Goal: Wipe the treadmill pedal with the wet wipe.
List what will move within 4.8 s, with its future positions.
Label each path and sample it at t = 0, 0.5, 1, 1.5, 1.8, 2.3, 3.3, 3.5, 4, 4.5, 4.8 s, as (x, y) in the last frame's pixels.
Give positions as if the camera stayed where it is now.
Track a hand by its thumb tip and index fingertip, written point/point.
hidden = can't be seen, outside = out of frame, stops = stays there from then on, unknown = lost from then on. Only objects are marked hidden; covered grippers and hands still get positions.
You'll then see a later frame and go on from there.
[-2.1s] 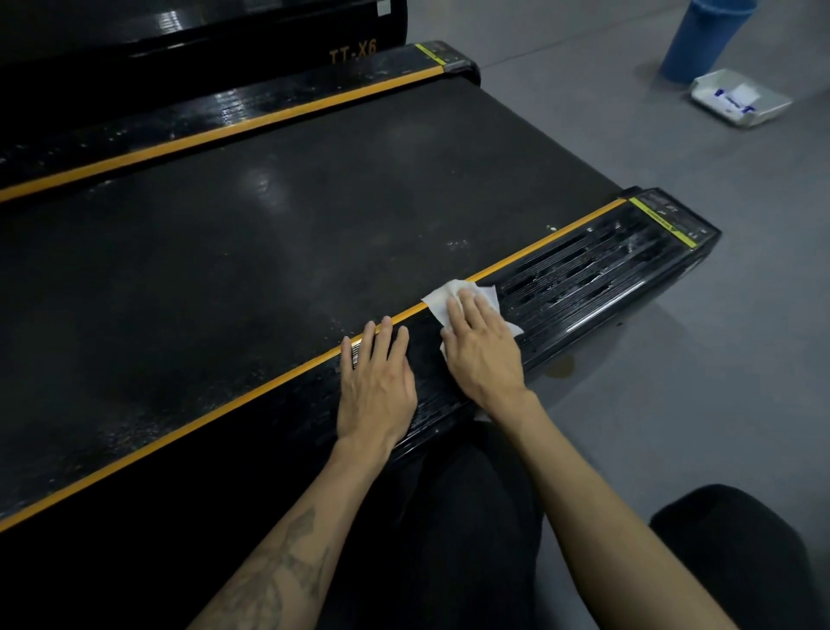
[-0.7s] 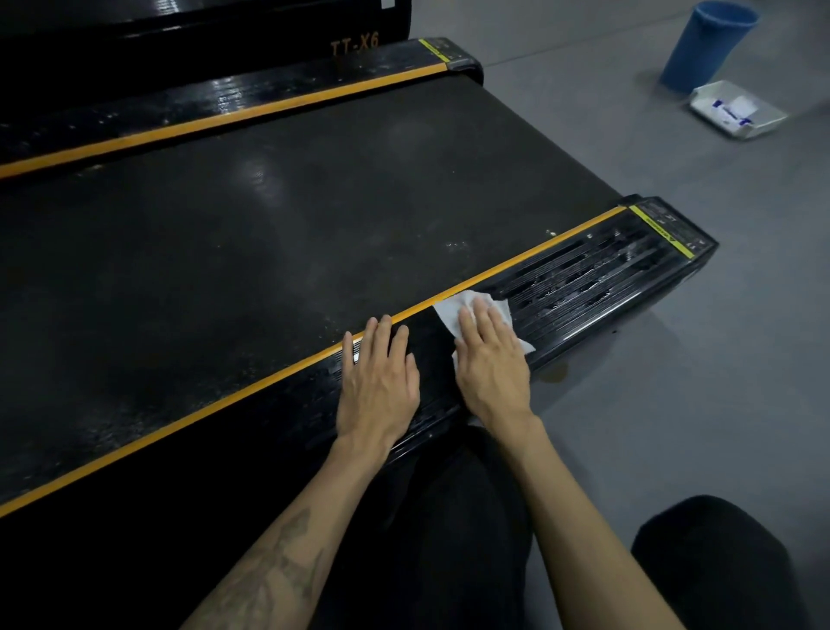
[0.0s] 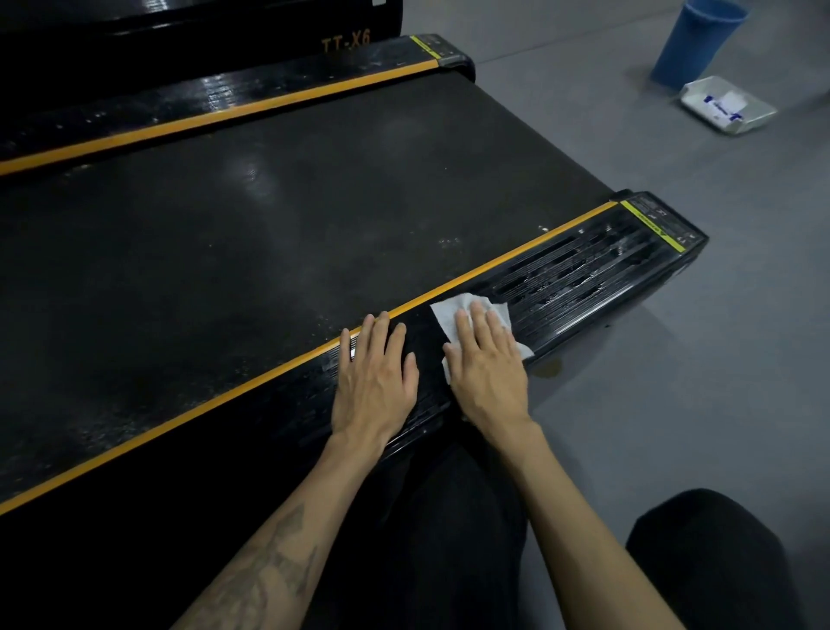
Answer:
white wet wipe: (476, 325) (466, 332) (476, 325) (491, 340) (495, 337) (489, 358) (502, 353) (492, 354) (517, 341) (524, 347) (525, 341)
left hand: (407, 355)/(395, 326) (408, 355)/(395, 326) (408, 357)/(396, 327) (419, 359)/(409, 329) (418, 360)/(409, 330) (416, 359)/(408, 329) (414, 359)/(408, 331) (415, 358)/(408, 330) (426, 355)/(417, 335) (452, 337)/(440, 305) (454, 338)/(440, 306)
right hand: (449, 343)/(463, 314) (438, 353)/(452, 324) (455, 341)/(465, 310) (463, 360)/(478, 332) (475, 355)/(487, 325) (461, 379)/(476, 348) (481, 375)/(498, 342) (469, 378)/(483, 344) (498, 363)/(514, 333) (495, 372)/(515, 338) (504, 362)/(520, 331)

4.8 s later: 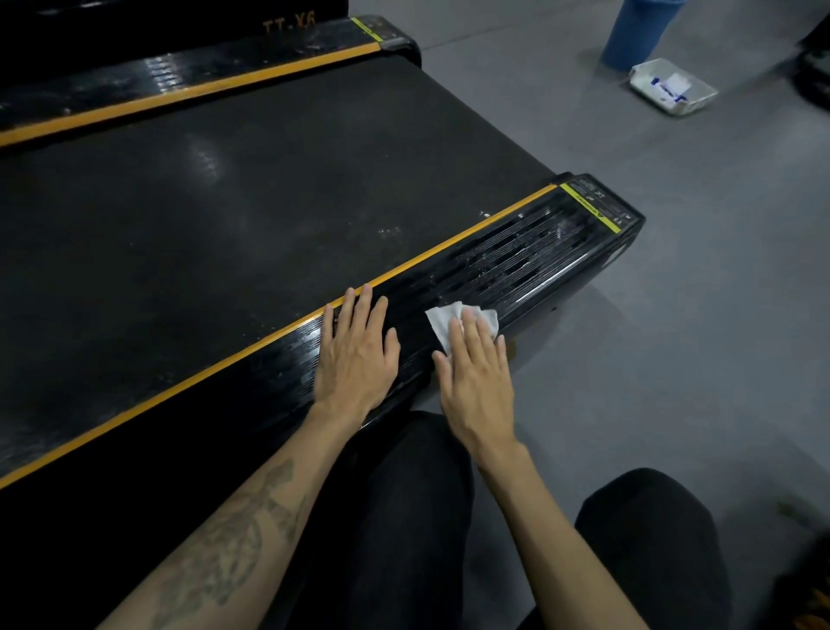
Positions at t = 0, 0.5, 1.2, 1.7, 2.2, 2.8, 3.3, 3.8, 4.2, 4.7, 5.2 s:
white wet wipe: (462, 329) (451, 323) (449, 320) (442, 308) (457, 314) (443, 302) (456, 308) (443, 306) (437, 297) stops
right hand: (439, 351)/(458, 318) (424, 345)/(443, 314) (425, 341)/(438, 310) (420, 324)/(428, 296) (436, 332)/(447, 305) (425, 318)/(426, 289) (434, 325)/(440, 299) (417, 324)/(421, 295) (415, 315)/(414, 287) (426, 303)/(429, 275) (414, 312)/(419, 282)

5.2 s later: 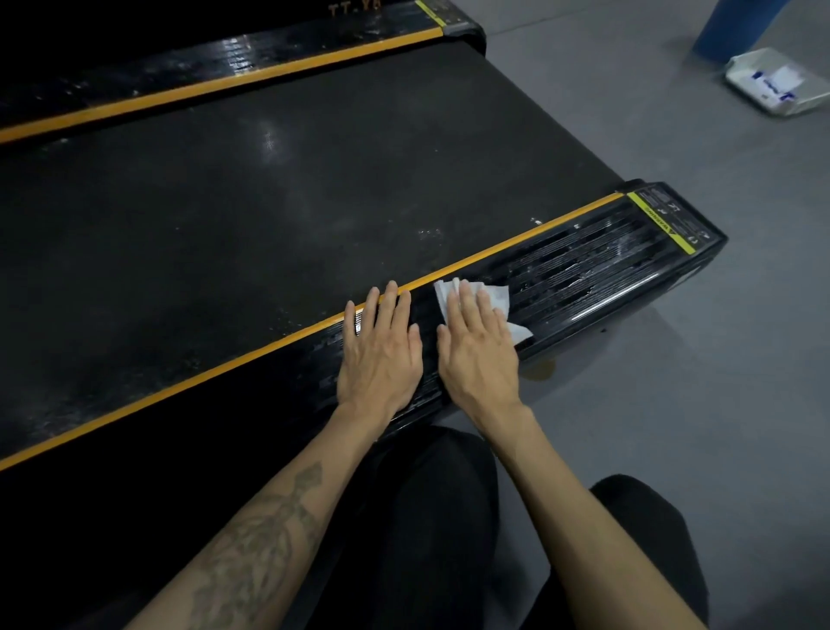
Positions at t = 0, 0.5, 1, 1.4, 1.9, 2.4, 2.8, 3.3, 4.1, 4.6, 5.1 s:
white wet wipe: (477, 308) (461, 289) (474, 287) (476, 284) (464, 291) (473, 272) (488, 272) (492, 275) (511, 276) (510, 273) (520, 279)
left hand: (410, 325)/(398, 292) (412, 325)/(401, 294) (411, 324)/(400, 292) (412, 324)/(402, 293) (415, 321)/(402, 293) (423, 324)/(416, 293) (424, 323)/(417, 298) (445, 310)/(435, 283) (450, 300)/(435, 274) stops
right hand: (445, 325)/(454, 292) (441, 304)/(443, 272) (452, 299)/(456, 272) (452, 298)/(456, 272) (437, 304)/(439, 283) (453, 283)/(452, 263) (470, 279)/(470, 255) (465, 284)/(475, 265) (481, 287)/(489, 266) (479, 287)/(488, 254) (491, 307)/(498, 272)

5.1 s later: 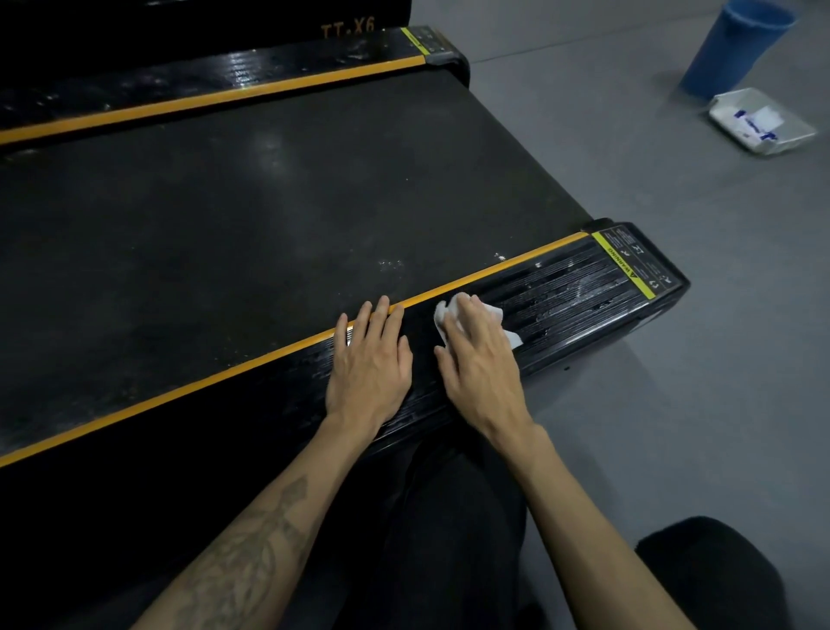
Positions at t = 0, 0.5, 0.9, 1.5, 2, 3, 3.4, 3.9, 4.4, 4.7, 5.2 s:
white wet wipe: (473, 320) (478, 315) (473, 317) (491, 314) (484, 318) (498, 326) (491, 327) (507, 315) (512, 337) (521, 330) (505, 332)
left hand: (401, 339)/(393, 307) (402, 337)/(393, 307) (402, 338)/(392, 307) (403, 338)/(393, 307) (411, 339)/(399, 308) (412, 340)/(403, 308) (419, 343)/(412, 310) (421, 345)/(419, 313) (422, 344)/(424, 318) (436, 345)/(426, 316) (440, 341)/(437, 312)
right hand: (442, 346)/(452, 311) (437, 338)/(450, 304) (433, 339)/(445, 311) (451, 332)/(466, 307) (446, 340)/(458, 313) (454, 339)/(469, 318) (453, 347)/(464, 322) (473, 335)/(483, 310) (476, 350)/(484, 329) (486, 345)/(496, 323) (470, 350)/(478, 326)

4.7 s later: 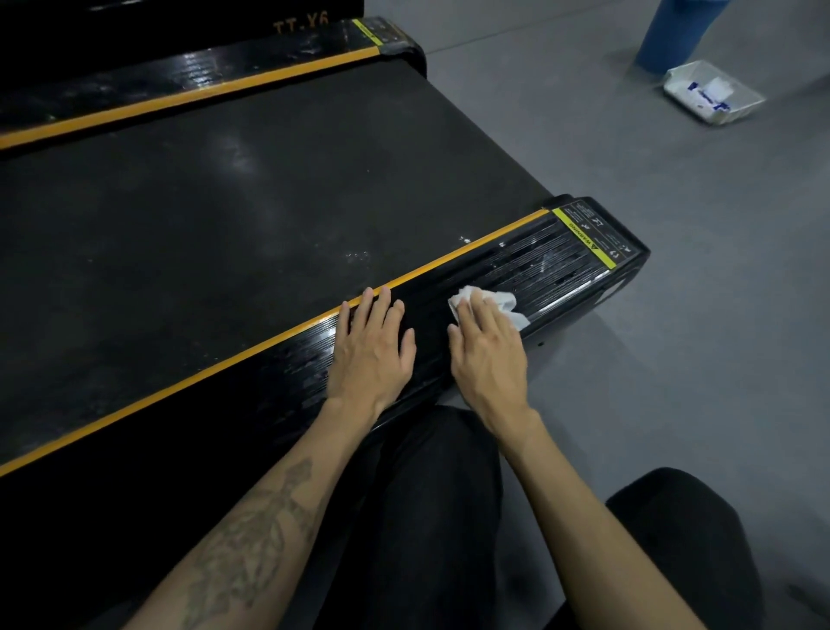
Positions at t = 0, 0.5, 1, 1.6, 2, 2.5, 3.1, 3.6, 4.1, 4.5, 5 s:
white wet wipe: (488, 308) (473, 311) (495, 304) (490, 312) (494, 314) (501, 331) (509, 316) (510, 319) (539, 301) (538, 303) (527, 293)
left hand: (406, 330)/(394, 303) (409, 326)/(405, 297) (412, 328)/(408, 299) (415, 326)/(410, 302) (420, 328)/(410, 300) (420, 325)/(415, 298) (426, 321)/(416, 302) (443, 311)/(425, 285) (452, 301)/(426, 270) (451, 296)/(428, 266) (449, 294)/(428, 265)
right hand: (454, 325)/(463, 304) (440, 332)/(447, 308) (463, 323)/(473, 299) (460, 334)/(466, 307) (467, 334)/(473, 307) (477, 347)/(483, 323) (489, 338)/(493, 314) (490, 344)/(491, 317) (522, 325)/(521, 300) (523, 329)/(519, 305) (507, 318)/(501, 292)

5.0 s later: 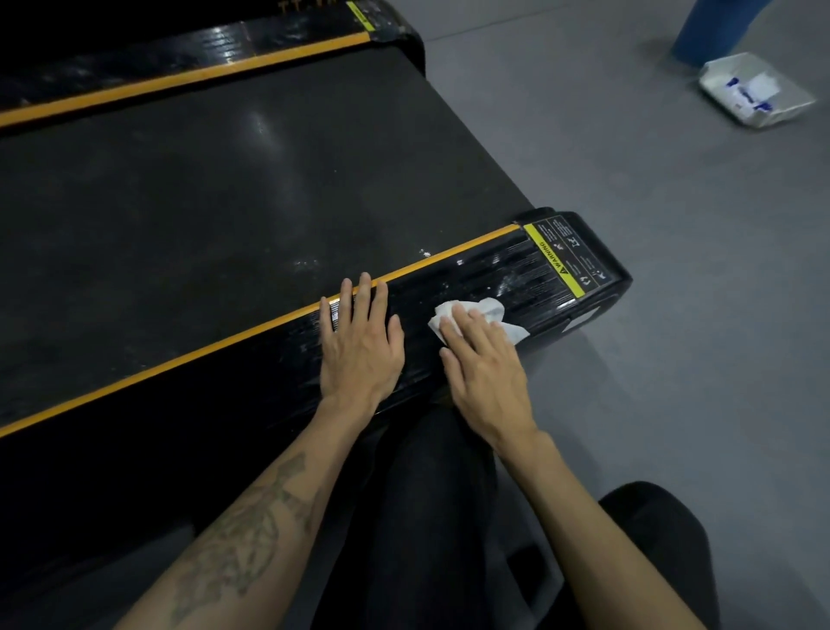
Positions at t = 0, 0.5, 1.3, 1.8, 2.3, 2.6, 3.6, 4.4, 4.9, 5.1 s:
white wet wipe: (475, 321) (485, 318) (470, 315) (467, 293) (465, 305) (470, 294) (443, 271) (444, 273) (438, 266) (460, 273)
right hand: (449, 347)/(450, 317) (455, 339)/(461, 313) (431, 341)/(443, 311) (431, 320)/(445, 287) (430, 332)/(444, 304) (437, 319)/(450, 293) (418, 296)/(417, 274) (416, 301)/(426, 278) (413, 288)/(417, 264) (426, 297)/(441, 273)

